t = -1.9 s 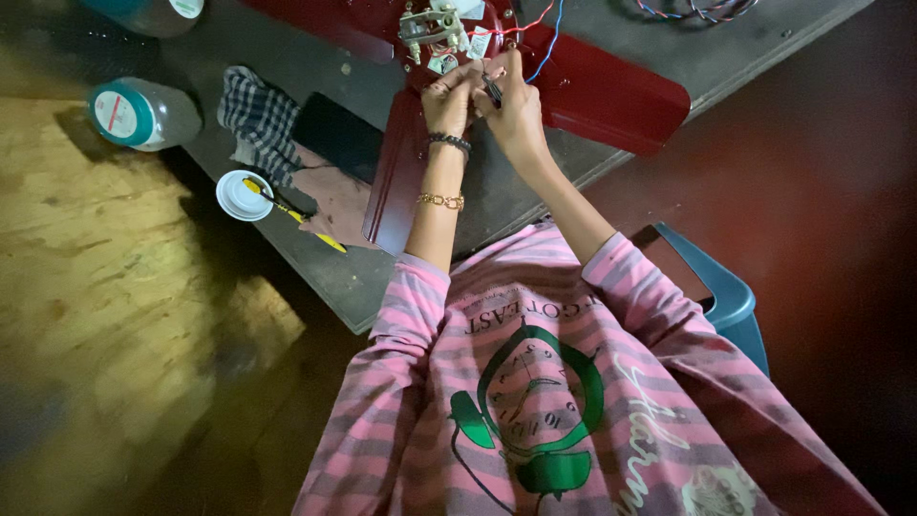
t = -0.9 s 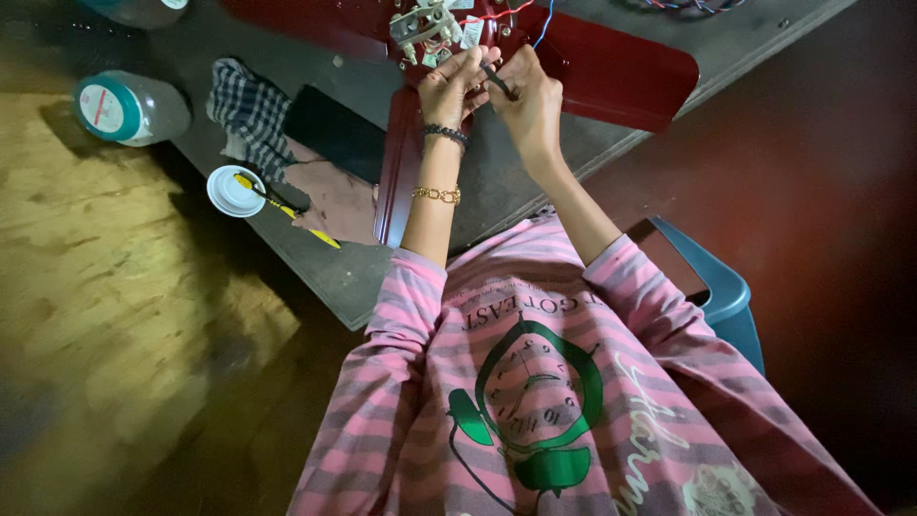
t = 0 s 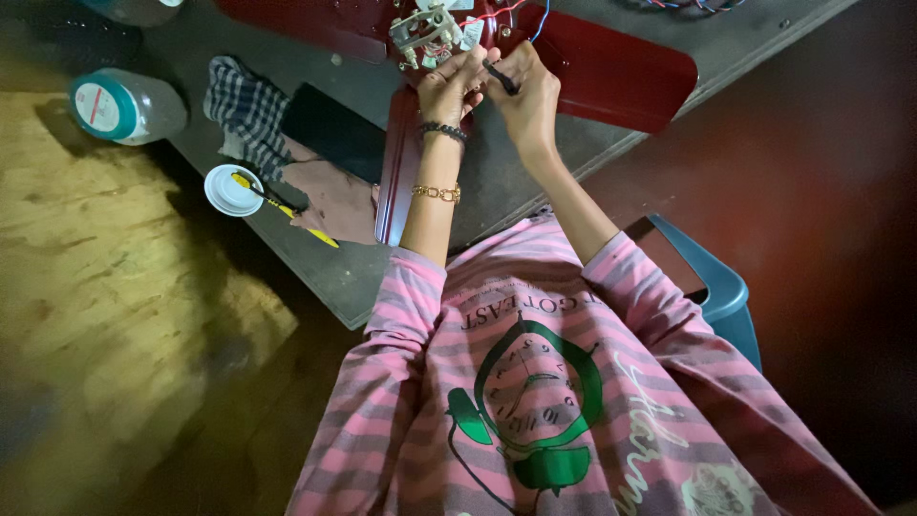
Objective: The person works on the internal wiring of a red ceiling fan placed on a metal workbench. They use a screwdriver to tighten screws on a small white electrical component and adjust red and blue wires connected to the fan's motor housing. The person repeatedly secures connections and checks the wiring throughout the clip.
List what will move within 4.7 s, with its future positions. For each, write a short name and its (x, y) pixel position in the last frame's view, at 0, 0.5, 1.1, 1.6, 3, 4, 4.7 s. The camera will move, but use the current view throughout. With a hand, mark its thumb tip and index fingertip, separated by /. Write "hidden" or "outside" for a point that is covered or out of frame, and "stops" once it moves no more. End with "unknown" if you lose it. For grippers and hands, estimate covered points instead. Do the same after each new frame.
left hand: (480, 49)/(481, 54) (472, 53)/(480, 53) (474, 49)/(477, 49) (470, 49)/(480, 47) (471, 46)/(483, 43) (472, 48)/(482, 44) (455, 62)/(452, 48)
right hand: (493, 81)/(502, 74) (490, 73)/(486, 81) (484, 84)/(496, 76) (486, 76)/(485, 86) (478, 76)/(486, 81) (486, 79)/(493, 73) (504, 74)/(485, 44)

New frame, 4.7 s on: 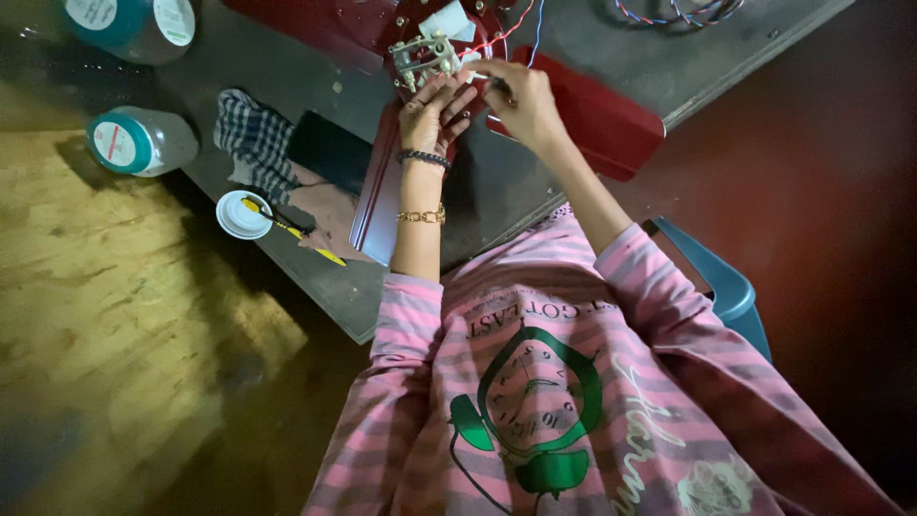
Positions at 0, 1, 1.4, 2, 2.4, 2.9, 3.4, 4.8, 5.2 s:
red ceiling fan: (447, 43) (458, 60) (455, 62) (457, 63) (461, 66) (463, 65) (461, 66) (459, 57) (459, 57)
small black-handled screwdriver: (496, 85) (514, 86) (498, 101) (504, 103) (524, 80) (519, 103) (498, 76) (506, 81) (507, 82)
twisted red and blue wires: (524, 19) (517, 38) (516, 48) (513, 49) (526, 45) (519, 49) (511, 48) (547, 44) (548, 44)
right hand: (497, 94)/(477, 66) (518, 91)/(502, 74) (504, 84)/(485, 71) (511, 83)/(485, 64) (537, 80)/(526, 70) (519, 112)/(521, 97) (489, 82)/(489, 73) stops

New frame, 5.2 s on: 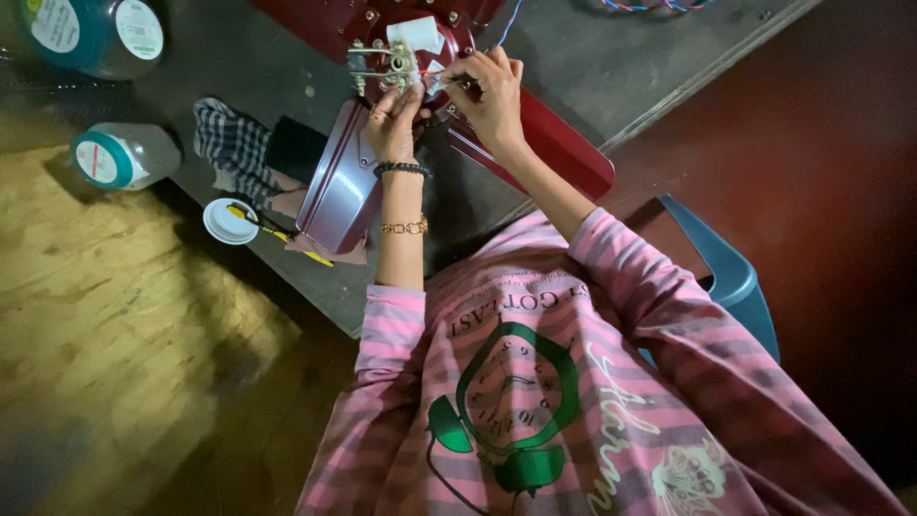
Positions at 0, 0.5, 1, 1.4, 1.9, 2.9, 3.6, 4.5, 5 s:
twisted red and blue wires: (502, 42) (503, 43) (504, 43) (508, 42) (509, 44) (504, 31) (503, 31) (509, 26) (510, 23)
right hand: (445, 88)/(449, 79) (446, 83)/(450, 74) (448, 91)/(451, 81) (448, 87)/(449, 73) (450, 86)/(455, 76) (451, 83)/(453, 70) (449, 80)/(453, 68) (445, 73)/(444, 62) (442, 70)/(447, 59)

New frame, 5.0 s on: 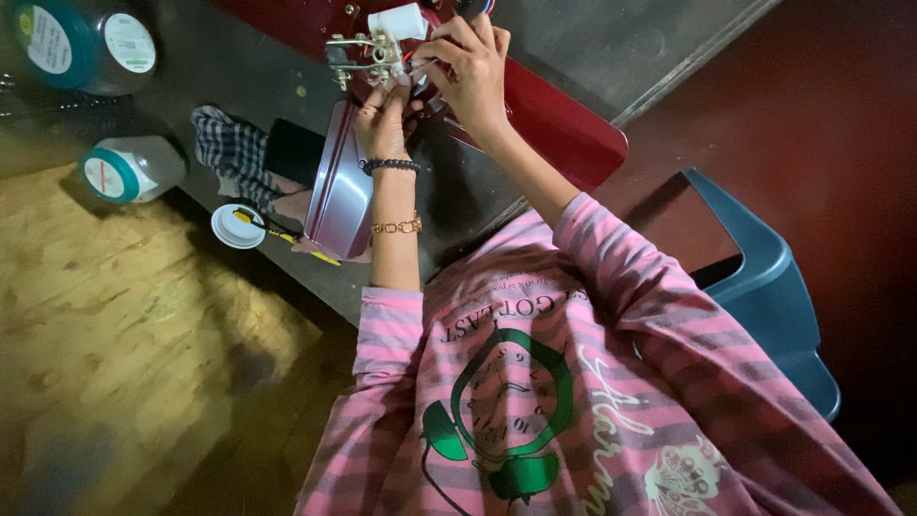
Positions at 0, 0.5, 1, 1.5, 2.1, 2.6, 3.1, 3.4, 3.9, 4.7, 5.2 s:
red ceiling fan: (403, 49) (397, 49) (389, 51) (388, 52) (387, 53) (386, 54) (386, 52) (386, 54) (386, 47) (382, 47) (378, 48)
small black-handled screwdriver: (444, 73) (440, 71) (442, 68) (449, 78) (450, 77) (429, 70) (418, 73) (421, 74) (428, 84) (425, 85) (441, 67)
twisted red and blue wires: (486, 10) (482, 13) (474, 16) (462, 33) (459, 39) (452, 34) (446, 30) (447, 32) (454, 35) stops
right hand: (419, 65)/(422, 53) (419, 65)/(420, 54) (422, 71)/(422, 54) (451, 97)/(449, 77) (438, 78)/(438, 61) (420, 72)/(419, 59) (414, 68)/(413, 59) (416, 70)/(415, 60) (442, 94)/(431, 80) (442, 80)/(424, 86) (444, 72)/(440, 66)

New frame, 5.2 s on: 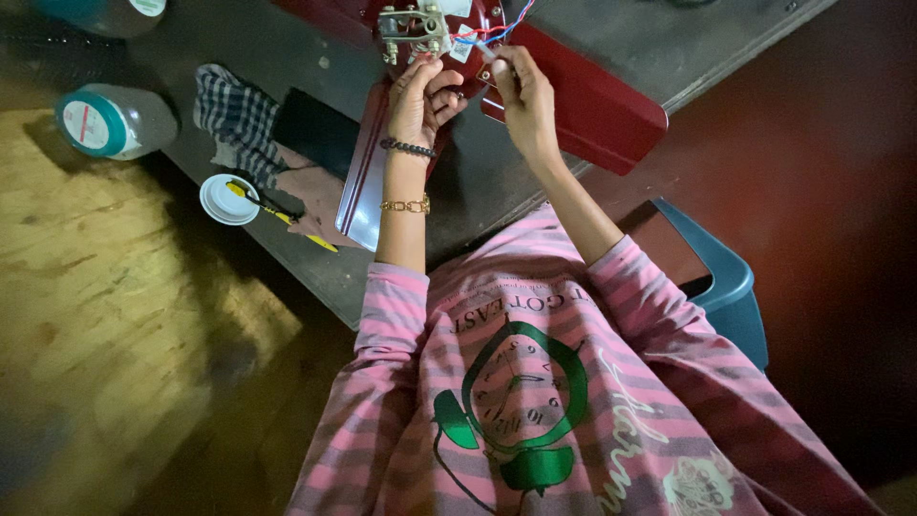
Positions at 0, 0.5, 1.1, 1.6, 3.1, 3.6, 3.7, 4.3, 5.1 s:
small black-handled screwdriver: (490, 56) (479, 61) (517, 82) (509, 86) (615, 31) (489, 51) (488, 54) (491, 45) outside
twisted red and blue wires: (512, 26) (515, 26) (529, 18) (546, 14) outside outside outside outside outside
left hand: (433, 64)/(439, 59) (432, 62)/(440, 60) (485, 69)/(487, 58) (480, 70)/(476, 70) outside outside outside (467, 7)/outside outside
right hand: (492, 62)/(489, 56) (475, 57)/(474, 41) (506, 73)/(508, 61) (520, 76)/(508, 65) (579, 24)/(590, 8) (487, 53)/(469, 31) (480, 54)/(469, 36) (480, 39)/(475, 19) outside

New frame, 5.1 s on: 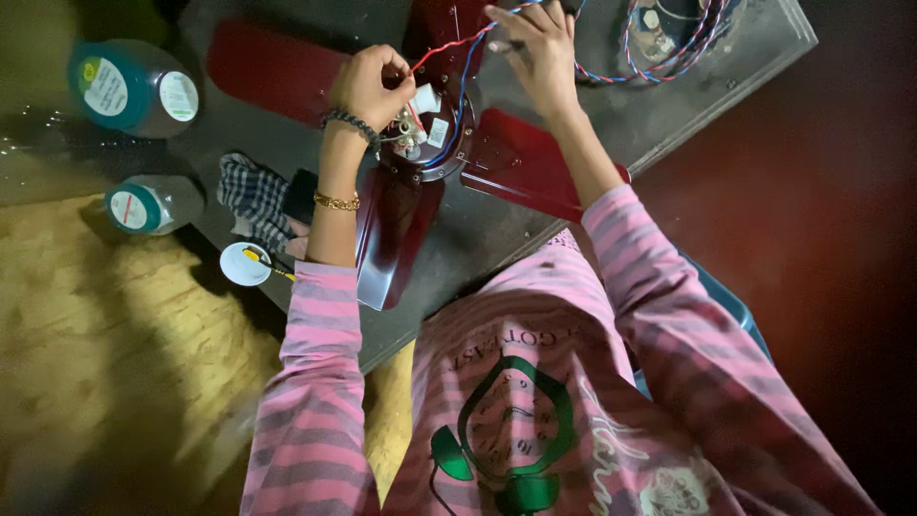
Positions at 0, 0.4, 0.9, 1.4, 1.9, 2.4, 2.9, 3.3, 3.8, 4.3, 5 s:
red ceiling fan: (423, 128) (423, 128) (423, 128) (423, 128) (408, 127) (407, 117) stops
small black-handled screwdriver: (509, 47) (434, 50) (422, 45) (449, 127) (440, 141) (473, 133) (478, 135) (470, 157) (475, 150) (465, 150) (461, 147)
twisted red and blue wires: (480, 33) (430, 41) (424, 37) (432, 17) (429, 23) (469, 27) (480, 54) (474, 52) (481, 50) (480, 31) (475, 29)
left hand: (412, 78)/(405, 74) (374, 90)/(367, 85) (384, 90)/(377, 78) (360, 87)/(344, 52) (391, 123)/(400, 103) (419, 148)/(405, 140) (429, 154)/(424, 153) (430, 157)/(422, 154) (429, 161)/(425, 166) (412, 152)/(416, 146) (410, 140)/(414, 138)
right hand: (508, 55)/(493, 12) (433, 43)/(433, 35) (436, 43)/(416, 27) (439, 118)/(426, 104) (433, 127)/(422, 115) (470, 117)/(463, 114) (468, 122)/(462, 119) (465, 147)/(441, 140) (452, 154)/(445, 140) (447, 143)/(447, 137) (452, 140)/(450, 134)

